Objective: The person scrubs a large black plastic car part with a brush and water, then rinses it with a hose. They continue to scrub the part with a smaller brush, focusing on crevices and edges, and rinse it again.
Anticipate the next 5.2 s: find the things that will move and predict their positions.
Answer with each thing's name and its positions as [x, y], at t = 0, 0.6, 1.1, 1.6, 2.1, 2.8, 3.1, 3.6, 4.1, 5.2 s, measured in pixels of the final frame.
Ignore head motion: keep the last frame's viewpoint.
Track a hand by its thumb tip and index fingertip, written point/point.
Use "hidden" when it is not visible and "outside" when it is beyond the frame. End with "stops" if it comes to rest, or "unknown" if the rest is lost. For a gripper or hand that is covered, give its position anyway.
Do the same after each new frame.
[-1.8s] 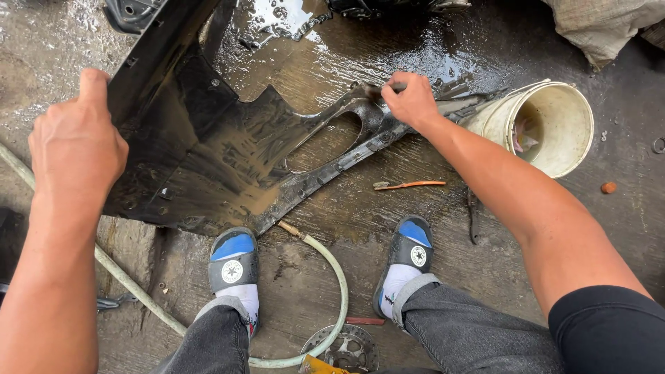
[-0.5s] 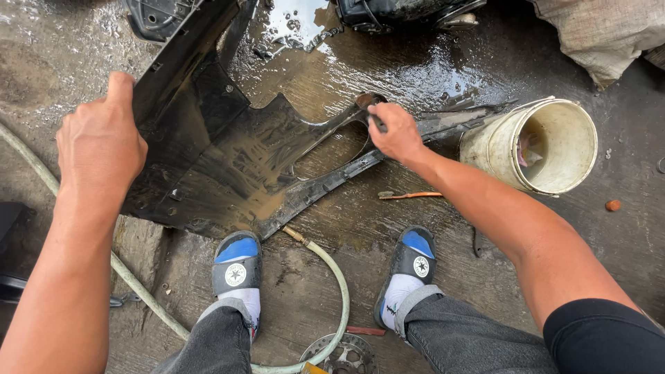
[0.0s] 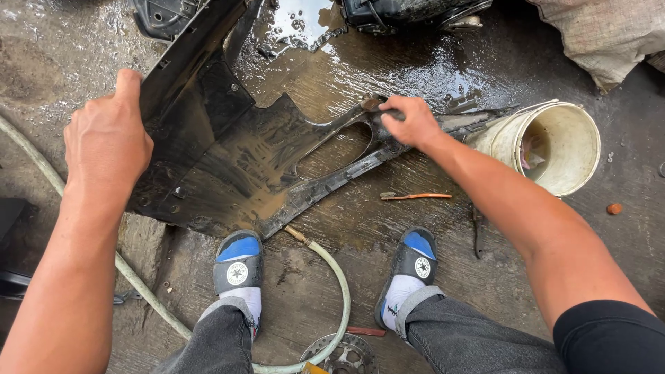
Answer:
large black plastic panel: [247, 151] [251, 146] [252, 146] [252, 146] [251, 145] [238, 149] [234, 158] [221, 173] [219, 213] [244, 209]
dark-handled flat brush: [382, 108] [400, 102] [415, 108] [404, 110] [392, 101] [337, 143] [377, 120] [384, 194] [377, 200] [377, 200]
pale green hose with brass nozzle: [319, 249] [319, 249] [319, 249] [319, 249] [319, 249] [319, 249] [319, 249] [319, 249] [313, 262] [330, 229]
left hand: [124, 127]/[131, 90] [117, 125]/[123, 86] [119, 125]/[124, 89] [119, 124]/[126, 87] [119, 124]/[127, 90] [122, 128]/[122, 79] [112, 110]/[100, 77] [186, 129]/[177, 113] [187, 128]/[189, 108] [312, 199]/[315, 196]
right hand: [389, 116]/[381, 111] [402, 101]/[397, 104] [415, 113]/[415, 117] [410, 115]/[404, 119] [392, 104]/[390, 106] [334, 148]/[329, 143] [365, 137]/[364, 121] [408, 230]/[377, 208] [309, 248]/[322, 243] [326, 240]/[326, 226]

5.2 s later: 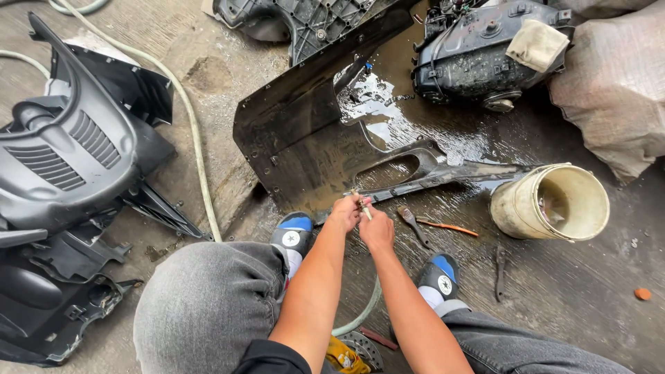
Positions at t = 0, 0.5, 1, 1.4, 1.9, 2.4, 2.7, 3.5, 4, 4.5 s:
large black plastic panel: [327, 148] [327, 148] [330, 131] [332, 124] [353, 115] [355, 111] [356, 113] [349, 113] [347, 111] [351, 107]
pale green hose with brass nozzle: [369, 215] [370, 211] [364, 196] [368, 179] [370, 158] [357, 142] [339, 146] [319, 163] [342, 183] [341, 197]
left hand: [359, 194]/[362, 195] [340, 164]/[332, 164] [271, 100]/[268, 84] [285, 77]/[284, 74] [317, 71]/[315, 68] [316, 66]/[313, 65] [318, 66]/[314, 65] [321, 60]/[314, 58] [320, 58]/[315, 57] [326, 51]/[321, 50]
right hand: [365, 215]/[367, 209] [366, 215]/[365, 209] [360, 198]/[365, 191] [366, 184]/[371, 176] [364, 162]/[370, 153] [353, 147]/[359, 136] [334, 152]/[337, 139] [321, 170]/[318, 161] [340, 191]/[342, 180] [340, 203]/[340, 193]

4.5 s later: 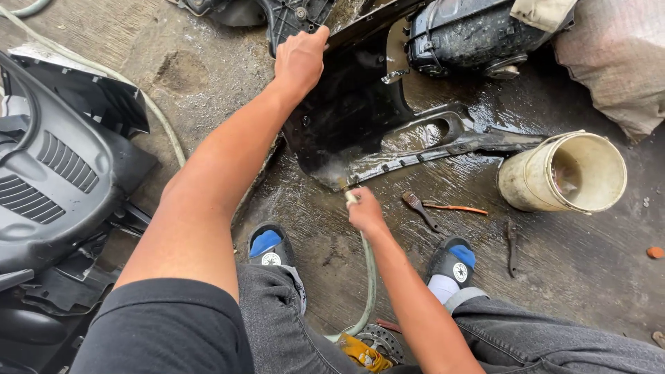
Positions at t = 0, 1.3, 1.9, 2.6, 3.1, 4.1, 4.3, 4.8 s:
large black plastic panel: [359, 112] [372, 100] [351, 91] [341, 92] [343, 94] [338, 87] [334, 84] [324, 112]
pale green hose with brass nozzle: [352, 201] [423, 171] [439, 174] [416, 126] [428, 147] [369, 176] [406, 170] [383, 161]
left hand: [321, 46]/[315, 45] [317, 52]/[315, 52] [277, 57]/[279, 60] [267, 79]/[275, 75] [271, 77]/[279, 75] [286, 55]/[293, 52] [280, 42]/[284, 41] [265, 61]/[262, 57]
right hand: [352, 207]/[351, 195] [418, 172]/[425, 168] [433, 177]/[439, 170] [412, 125]/[415, 118] [424, 146]/[429, 142] [367, 179]/[368, 171] [404, 173]/[409, 166] [379, 166]/[383, 155]

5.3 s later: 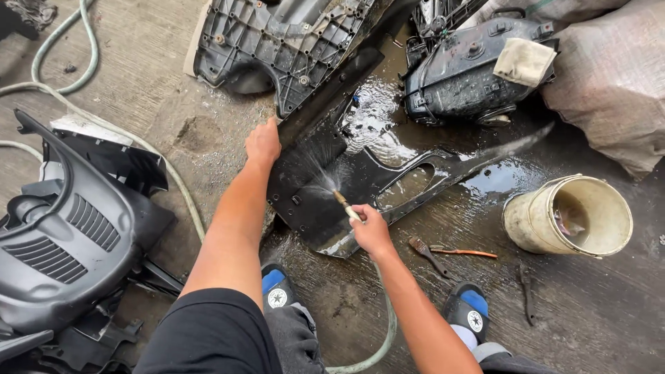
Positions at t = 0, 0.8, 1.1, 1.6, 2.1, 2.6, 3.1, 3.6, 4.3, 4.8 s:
large black plastic panel: [338, 177] [350, 180] [350, 180] [350, 180] [350, 180] [342, 182] [338, 182] [350, 182] [358, 158] [371, 148]
dark-handled flat brush: [428, 256] [428, 256] [428, 256] [428, 256] [428, 256] [424, 254] [430, 255] [494, 296] [481, 222] [409, 187]
pale green hose with brass nozzle: [353, 215] [367, 226] [374, 229] [386, 243] [401, 266] [397, 275] stops
left hand: [272, 134]/[271, 131] [371, 197]/[360, 207] [371, 205]/[372, 208] [380, 220]/[379, 223] [322, 162]/[311, 154] [273, 157]/[258, 132] [268, 137]/[264, 132] [278, 119]/[278, 110] [293, 139]/[296, 130] [306, 147]/[309, 138]
right hand: [348, 221]/[350, 209] [369, 228]/[373, 218] [383, 231]/[384, 223] [393, 250]/[393, 241] [403, 272]/[405, 266] [424, 267]/[434, 262] [439, 265]/[445, 261] [512, 301]/[516, 294] [492, 234]/[490, 229] [410, 214]/[412, 207]

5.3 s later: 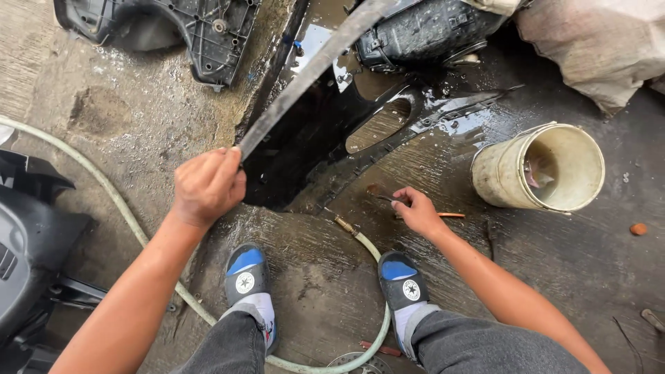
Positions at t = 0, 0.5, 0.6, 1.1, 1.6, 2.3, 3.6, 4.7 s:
large black plastic panel: [317, 130] [356, 140] [355, 142] [355, 150] [353, 165] [350, 148] [358, 136] [356, 140]
dark-handled flat brush: [387, 195] [380, 188] [380, 187] [352, 235] [344, 258] [331, 273] [360, 197] [345, 212]
left hand: [237, 163]/[235, 150] [294, 152]/[294, 129] [290, 154]/[296, 133] [265, 175]/[272, 144] [274, 161]/[276, 134] [284, 158]/[292, 130] [277, 162]/[286, 130] [282, 154]/[284, 127]
right hand: [394, 205]/[395, 199] [388, 202]/[390, 192] [387, 199]/[389, 189] [368, 245]/[367, 237] [362, 250]/[361, 242] [349, 261]/[349, 256] [371, 207]/[364, 197] [365, 216]/[356, 203]

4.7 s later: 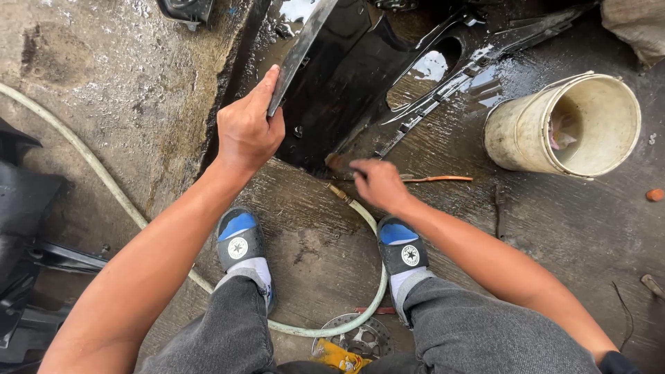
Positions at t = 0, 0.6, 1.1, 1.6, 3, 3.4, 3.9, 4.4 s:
dark-handled flat brush: [346, 167] [346, 153] [335, 160] [347, 165] [347, 174] [336, 181] [341, 171] [336, 173]
right hand: [364, 173]/[354, 160] [358, 165]/[354, 151] [351, 169]/[343, 157] [366, 174]/[356, 164] [353, 179]/[351, 174] [346, 194]/[340, 188] [352, 181]/[348, 175] [346, 180]/[342, 174]

